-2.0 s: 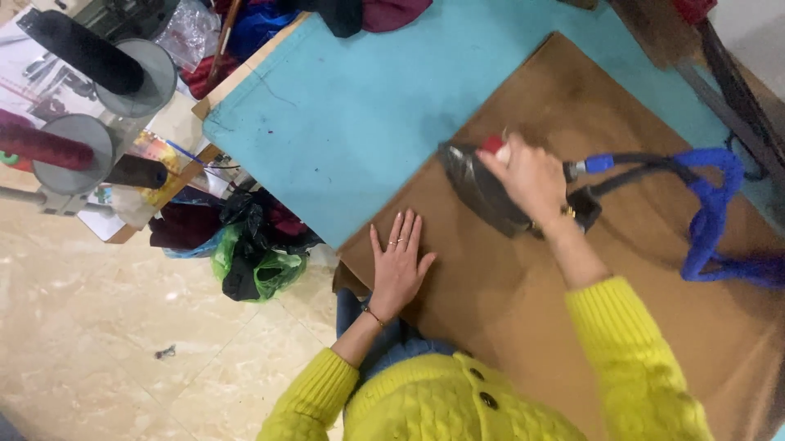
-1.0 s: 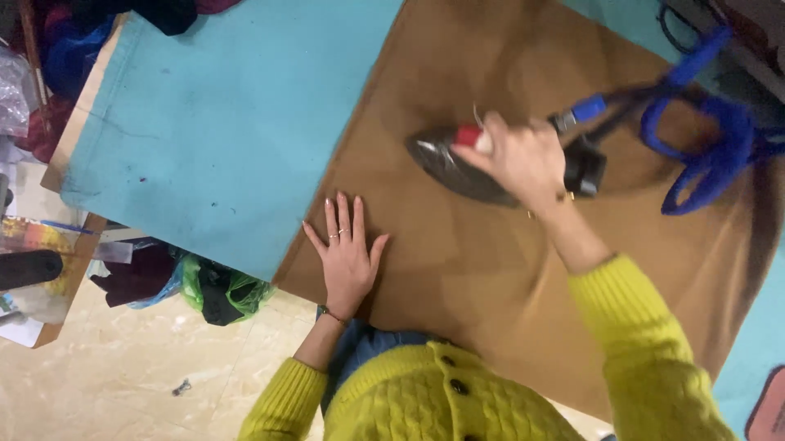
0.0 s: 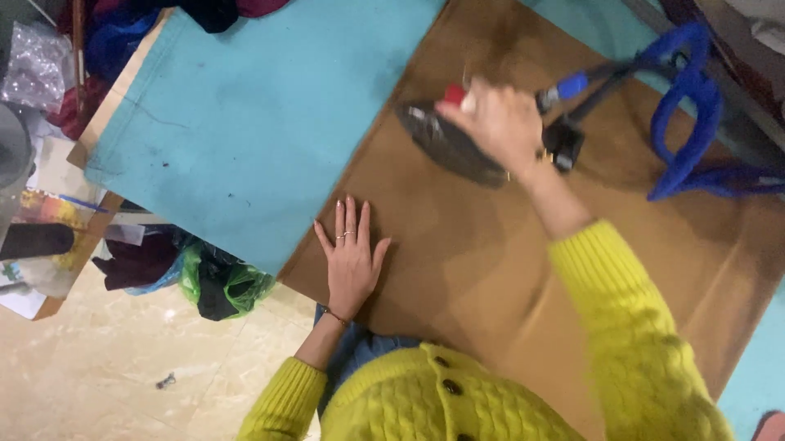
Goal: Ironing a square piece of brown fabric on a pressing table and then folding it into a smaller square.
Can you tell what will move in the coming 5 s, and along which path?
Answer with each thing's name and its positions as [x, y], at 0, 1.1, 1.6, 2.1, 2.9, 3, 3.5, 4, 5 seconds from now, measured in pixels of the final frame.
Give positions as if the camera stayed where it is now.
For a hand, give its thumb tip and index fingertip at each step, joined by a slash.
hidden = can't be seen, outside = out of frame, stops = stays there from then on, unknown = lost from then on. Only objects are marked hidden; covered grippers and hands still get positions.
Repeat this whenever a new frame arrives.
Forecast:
black steam iron with red handle and blue hose: [483, 140] [559, 120] [539, 23] [540, 18] [519, 133] [519, 129] [510, 40] [510, 36] [506, 175]
left hand: [390, 238]/[366, 204] [409, 168]/[388, 131] [409, 174]/[387, 131] [411, 175]/[385, 127] [414, 185]/[386, 129] [416, 185]/[386, 129] [415, 186]/[386, 129] [421, 176]/[393, 129] [409, 172]/[383, 131]
right hand: [437, 107]/[478, 105] [518, 82]/[573, 83] outside outside [479, 107]/[520, 105] [476, 99]/[520, 95] outside outside [458, 167]/[496, 158]

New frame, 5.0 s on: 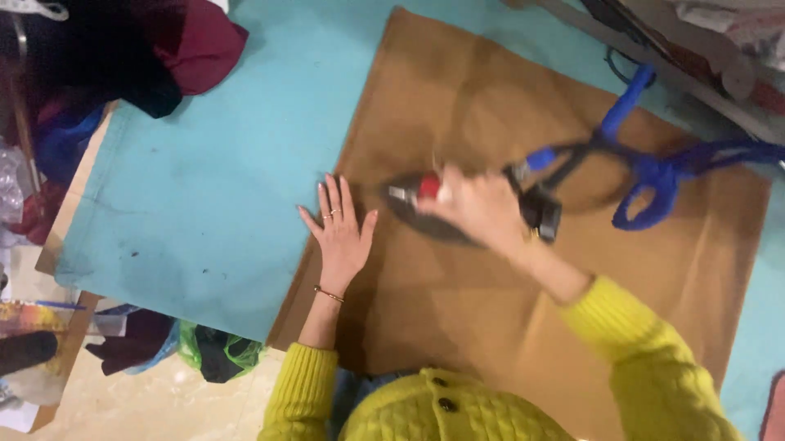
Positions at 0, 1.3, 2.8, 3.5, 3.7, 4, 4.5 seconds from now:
black steam iron with red handle and blue hose: [466, 206] [529, 71] [489, 49] [489, 251] [521, 349] [587, 399] [602, 346]
left hand: [376, 214]/[343, 180] [382, 216]/[346, 179] [385, 217]/[350, 177] [378, 221]/[346, 181] [388, 221]/[348, 180] [386, 225]/[347, 180] [486, 280]/[478, 238]
right hand: [418, 208]/[454, 190] [497, 22]/[529, 33] [451, 3]/[488, 2] [439, 247]/[465, 218] [471, 357]/[498, 326] [549, 393]/[579, 378] [561, 330]/[600, 330]

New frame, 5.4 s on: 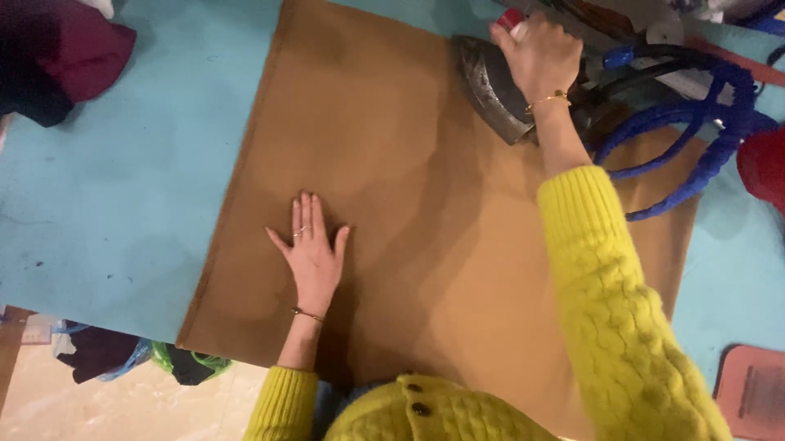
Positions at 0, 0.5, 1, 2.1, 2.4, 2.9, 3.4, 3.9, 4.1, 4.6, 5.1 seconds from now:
black steam iron with red handle and blue hose: [525, 88] [514, 156] [501, 270] [475, 164] [468, 136] [503, 327] [567, 252] [576, 217] [556, 269] [544, 329] [544, 329]
left hand: [347, 227]/[314, 198] [291, 232]/[276, 205] [331, 225]/[305, 197] [347, 216]/[310, 185] [348, 217]/[312, 187] [350, 215]/[313, 183] [349, 214]/[312, 183] [345, 214]/[310, 184] [347, 212]/[312, 183] [349, 215]/[317, 186] [360, 207]/[330, 178]
right hand: [484, 24]/[523, 54] [478, 119]/[521, 128] [459, 267]/[494, 256] unknown

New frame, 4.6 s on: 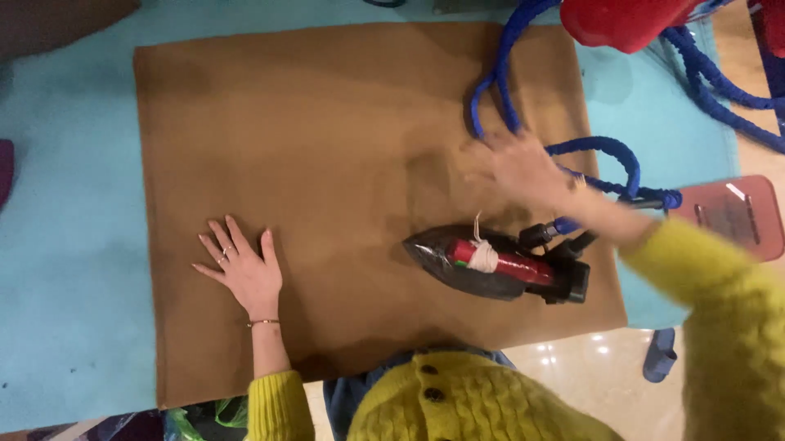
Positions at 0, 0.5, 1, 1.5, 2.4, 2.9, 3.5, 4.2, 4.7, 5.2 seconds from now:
black steam iron with red handle and blue hose: [497, 263] [497, 263] [497, 263] [497, 263] [498, 253] [478, 94] [473, 55] [549, 271] [540, 112] [527, 48]
left hand: [269, 232]/[228, 218] [275, 221]/[237, 207] [300, 208]/[269, 192] [324, 182]/[300, 155] [366, 203]/[337, 173] [391, 193]/[364, 163] [391, 195]/[364, 165] [418, 224]/[396, 186] [415, 219]/[392, 185] [382, 229]/[349, 198]
right hand: [466, 177]/[476, 151] [574, 79]/[573, 82] [577, 80]/[565, 87] [474, 53]/[438, 17] [458, 252]/[486, 230] [432, 61]/[472, 41] [428, 25]/[463, 14] [517, 283]/[539, 255] [506, 82]/[541, 67] [503, 11]/[523, 8]

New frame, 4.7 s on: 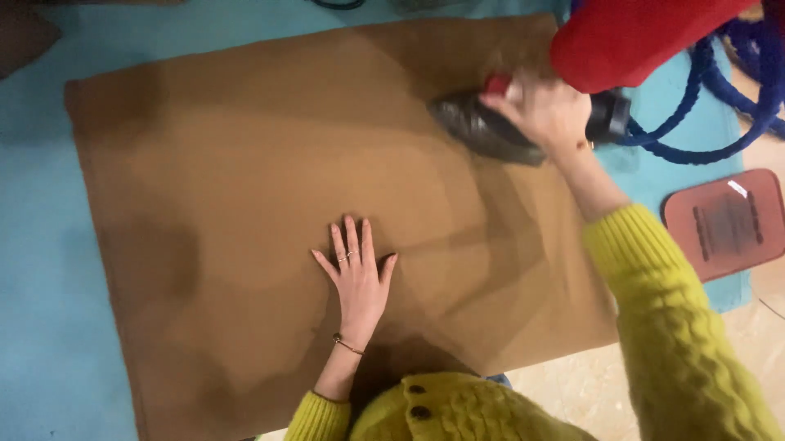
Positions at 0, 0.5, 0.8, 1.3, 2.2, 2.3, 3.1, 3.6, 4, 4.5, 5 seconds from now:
black steam iron with red handle and blue hose: [525, 120] [508, 47] [513, 121] [502, 273] [400, 47] [401, 48] [520, 277] [529, 124] [512, 43] [521, 112] [548, 325]
left hand: [394, 255]/[365, 222] [358, 270]/[319, 242] [343, 281]/[300, 257] [305, 276]/[257, 262] [306, 265]/[271, 244] [306, 265]/[270, 244] [313, 261]/[277, 240] stops
right hand: [483, 99]/[522, 79] [476, 13]/[499, 7] [469, 105]/[511, 83] [462, 299]/[486, 265] [342, 3]/outside [341, 7]/outside [484, 299]/[511, 274] [487, 107]/[531, 91] outside [480, 100]/[519, 78] [508, 360]/[535, 328]

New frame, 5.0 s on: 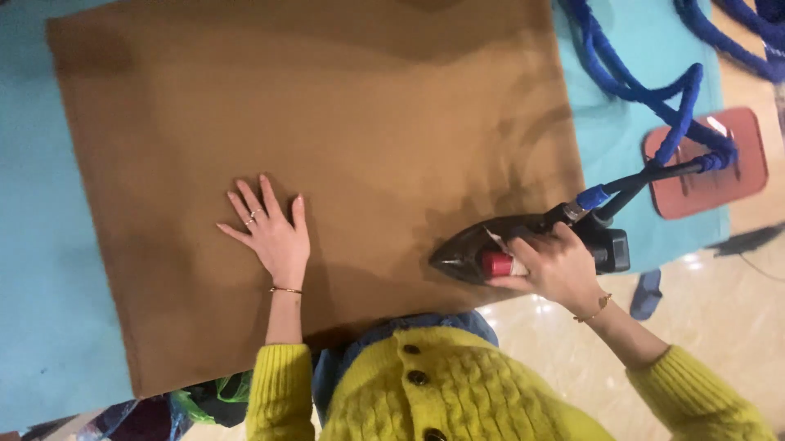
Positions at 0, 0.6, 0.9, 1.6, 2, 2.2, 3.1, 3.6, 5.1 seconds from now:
black steam iron with red handle and blue hose: [529, 254] [541, 184] [525, 132] [446, 152] [395, 8] outside [492, 202] [512, 23] [395, 47]
left hand: [300, 198]/[263, 177] [366, 250]/[343, 215] [313, 256]/[276, 232] [262, 217]/[215, 204] [262, 203]/[218, 190] [261, 205]/[217, 190] [210, 224]/[163, 215] [347, 151]/[312, 122] [271, 48]/[241, 17]
right hand: [490, 284]/[516, 254] [503, 182]/[544, 161] [485, 100]/[518, 72] [399, 161]/[436, 139] outside outside [455, 225]/[484, 199] outside [343, 39]/[386, 15]

